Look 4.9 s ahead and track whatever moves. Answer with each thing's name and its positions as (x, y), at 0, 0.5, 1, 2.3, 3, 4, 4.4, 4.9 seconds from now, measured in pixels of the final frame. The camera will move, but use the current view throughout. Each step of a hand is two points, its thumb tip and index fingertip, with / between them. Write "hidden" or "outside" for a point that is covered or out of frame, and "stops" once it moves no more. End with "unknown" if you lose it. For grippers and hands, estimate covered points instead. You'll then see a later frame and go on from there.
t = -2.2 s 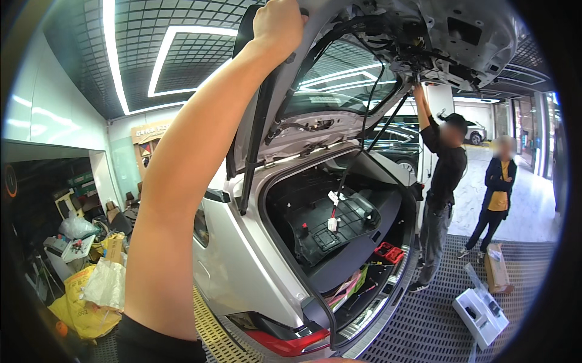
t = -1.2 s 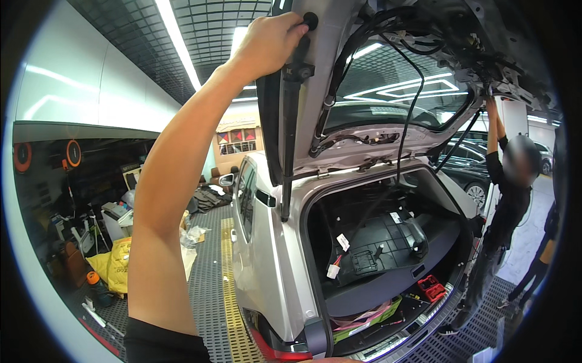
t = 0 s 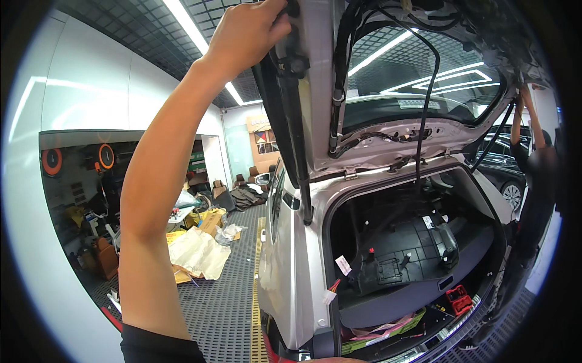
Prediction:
black wiring cable with white connector: (420, 141) (421, 137) (411, 131) (402, 135) (409, 79) (386, 135) (380, 136) (379, 138)
black rubber grommet: (292, 8) (290, 12) (266, 21) (281, 21) (284, 22) (292, 23) stops
left hand: (286, 21)/(278, 12) (283, 22)/(279, 13) (261, 34)/(255, 28) (271, 18)/(279, 38) (275, 21)/(277, 42) (287, 30)/(293, 45) (283, 35)/(279, 43) (282, 36)/(279, 38)

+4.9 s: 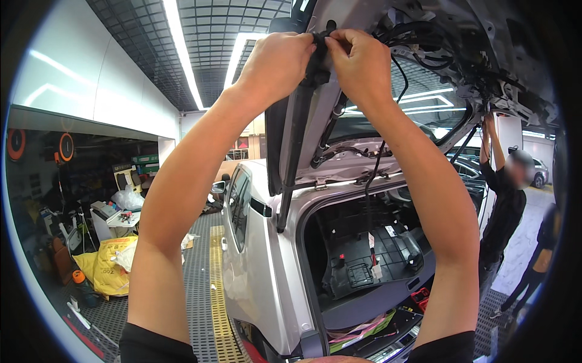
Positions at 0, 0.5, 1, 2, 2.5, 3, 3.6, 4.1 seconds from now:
black wiring cable with white connector: (380, 150) (378, 140) (388, 143) (376, 139) (372, 143) (390, 141) (394, 143) (393, 150)
black rubber grommet: (320, 39) (321, 39) (321, 40) (320, 44) (325, 42) (323, 28) (326, 25) (321, 29)
left hand: (310, 47)/(305, 48) (318, 50)/(315, 47) (321, 51)/(314, 51) (316, 55)/(314, 47) (320, 55)/(316, 49) (319, 25)/(319, 40) (324, 33)/(317, 20) (321, 31)/(316, 17)
right hand: (329, 39)/(335, 36) (330, 41)/(344, 40) (331, 42)/(343, 39) (331, 49)/(341, 39) (338, 45)/(347, 33) (336, 41)/(329, 21) (344, 16)/(335, 7) (337, 25)/(326, 16)

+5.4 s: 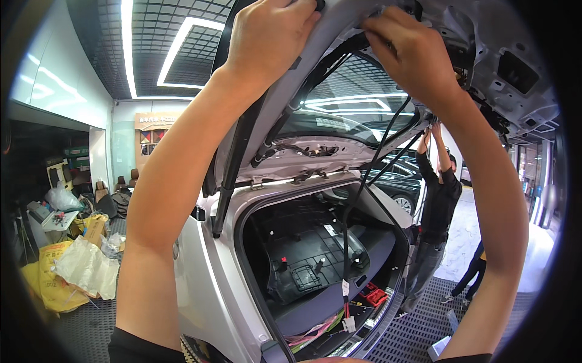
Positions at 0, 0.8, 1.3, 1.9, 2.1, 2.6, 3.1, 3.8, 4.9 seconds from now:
black wiring cable with white connector: (378, 150) (381, 147) (379, 142) (383, 158) (379, 165) (377, 155) (380, 165) (368, 175) (344, 172)
black rubber grommet: (319, 5) (314, 6) (303, 5) (312, 4) (310, 4) (314, 4) (318, 10) hidden hidden
left hand: (317, 16)/(314, 5) (311, 15)/(305, 2) (302, 6)/(291, 2) (308, 6)/(297, 5) (313, 9)/(299, 2) (309, 14)/(312, 0) (310, 11)/outside (322, 17)/(320, 5) (313, 20)/outside
right hand: (374, 36)/(371, 24) (374, 52)/(376, 68) (376, 51)/(383, 46) (319, 12)/(328, 30) (320, 13)/(331, 28) (325, 11)/(330, 27) outside/(326, 12) (331, 1)/(349, 6) (353, 25)/(324, 7)

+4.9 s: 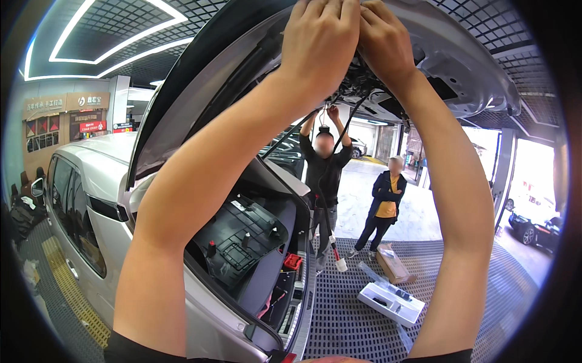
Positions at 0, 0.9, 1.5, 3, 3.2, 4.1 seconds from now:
black wiring cable with white connector: (335, 147) (341, 138) (323, 168) (340, 205) (341, 204) (340, 199)
left hand: (348, 25)/outside (348, 52)/(336, 21) (360, 51)/(349, 24) (365, 49)/(346, 20) (363, 42)/(348, 17) (366, 66)/(366, 57)
right hand: (359, 36)/(346, 14) (356, 24)/(343, 5) (348, 12)/(339, 3) (345, 16)/(349, 3) (337, 18)/(340, 7) outside

